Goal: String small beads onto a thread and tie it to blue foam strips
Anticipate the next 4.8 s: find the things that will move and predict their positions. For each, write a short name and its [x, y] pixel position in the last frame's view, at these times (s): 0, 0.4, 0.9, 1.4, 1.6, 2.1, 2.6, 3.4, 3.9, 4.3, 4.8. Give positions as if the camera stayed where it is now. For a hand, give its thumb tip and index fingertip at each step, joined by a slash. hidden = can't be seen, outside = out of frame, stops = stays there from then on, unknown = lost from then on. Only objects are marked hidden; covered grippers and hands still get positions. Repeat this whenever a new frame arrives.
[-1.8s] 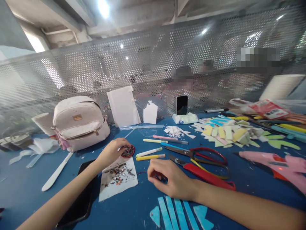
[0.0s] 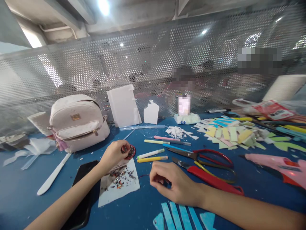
left hand: [127, 151]/[130, 152] [136, 147]/[134, 150] [141, 166]/[138, 176] [140, 179]/[139, 181] [140, 182]/[140, 184] [139, 182]/[139, 186] [140, 183]/[139, 187] [141, 182]/[141, 185] [142, 184]/[142, 186] [145, 189]/[147, 195] [146, 184]/[147, 196]
right hand: [153, 182]/[155, 185] [153, 179]/[153, 182] [150, 176]/[152, 177] [155, 183]/[157, 185] [156, 182]/[159, 185] [156, 182]/[160, 185] [156, 182]/[160, 185] [156, 182]/[160, 186] [155, 185]/[159, 188] [153, 192]/[156, 195] [149, 195]/[151, 190]

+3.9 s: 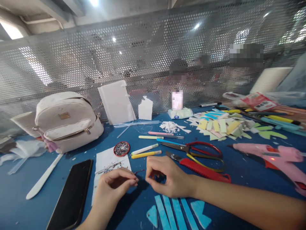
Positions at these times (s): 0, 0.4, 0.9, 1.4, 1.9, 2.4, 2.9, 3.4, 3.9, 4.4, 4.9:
left hand: [136, 178]/[135, 181] [139, 183]/[141, 188] [140, 179]/[141, 190] [134, 179]/[141, 188] [128, 162]/[134, 161] [121, 144]/[126, 145] [114, 142]/[119, 142] [116, 148]/[119, 148] [121, 146]/[123, 147] [116, 150]/[119, 152] [118, 144]/[121, 145]
right hand: [148, 179]/[152, 181] [146, 186]/[149, 189] [142, 189]/[145, 184] [145, 180]/[147, 182] [146, 172]/[147, 175] [147, 172]/[148, 174] [146, 173]/[147, 175] stops

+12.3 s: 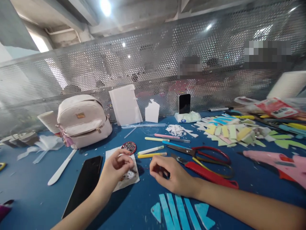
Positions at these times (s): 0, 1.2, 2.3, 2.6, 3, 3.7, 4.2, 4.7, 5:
left hand: [135, 162]/[130, 154] [137, 176]/[132, 168] [138, 176]/[132, 168] [139, 175]/[132, 169] [140, 178]/[134, 172] [140, 178]/[134, 170] [139, 176]/[135, 170] stops
right hand: [153, 172]/[155, 175] [154, 176]/[157, 180] [154, 176]/[157, 179] [154, 178]/[157, 181] [153, 178]/[156, 180] [153, 179]/[156, 182] stops

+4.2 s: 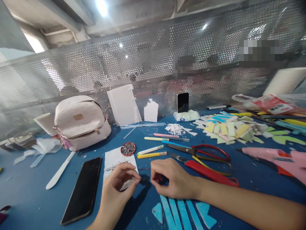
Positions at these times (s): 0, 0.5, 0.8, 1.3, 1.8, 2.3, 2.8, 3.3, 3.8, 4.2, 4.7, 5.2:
left hand: [139, 177]/[135, 170] [139, 176]/[136, 170] [139, 176]/[136, 169] [138, 177]/[135, 171] [138, 178]/[136, 173] [139, 184]/[138, 178] [138, 182]/[136, 177] [137, 178]/[134, 166] [141, 181]/[136, 168] [141, 182]/[135, 169] [142, 182]/[136, 169] [143, 188]/[140, 172]
right hand: [154, 180]/[156, 183] [154, 181]/[155, 183] [154, 181]/[155, 183] [154, 180]/[155, 182] [150, 181]/[150, 180] [151, 175]/[152, 177] [149, 175]/[151, 177] [153, 175]/[156, 179] [153, 177]/[156, 182] [153, 177]/[156, 181] [153, 181]/[155, 186] [149, 187]/[150, 189]

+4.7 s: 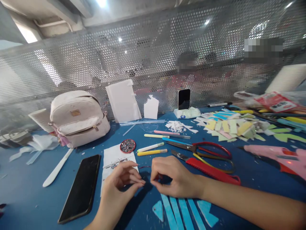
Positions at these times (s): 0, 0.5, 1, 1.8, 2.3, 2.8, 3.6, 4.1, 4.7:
thin red thread: [146, 167] [145, 168] [146, 170] [145, 167] [145, 168] [152, 157] [148, 170] stops
left hand: [142, 181]/[136, 167] [144, 186]/[140, 170] [144, 184]/[144, 172] [142, 185]/[140, 179] [142, 184]/[144, 175] [152, 168]/[152, 169] [137, 177]/[138, 175] [138, 178]/[137, 173] [139, 178]/[138, 172]
right hand: [153, 180]/[155, 184] [150, 185]/[150, 187] [150, 183]/[150, 185] [155, 180]/[153, 182] [153, 168]/[152, 171] [154, 152]/[154, 154] [155, 167]/[155, 168] [154, 173]/[155, 176] [154, 172]/[155, 176]

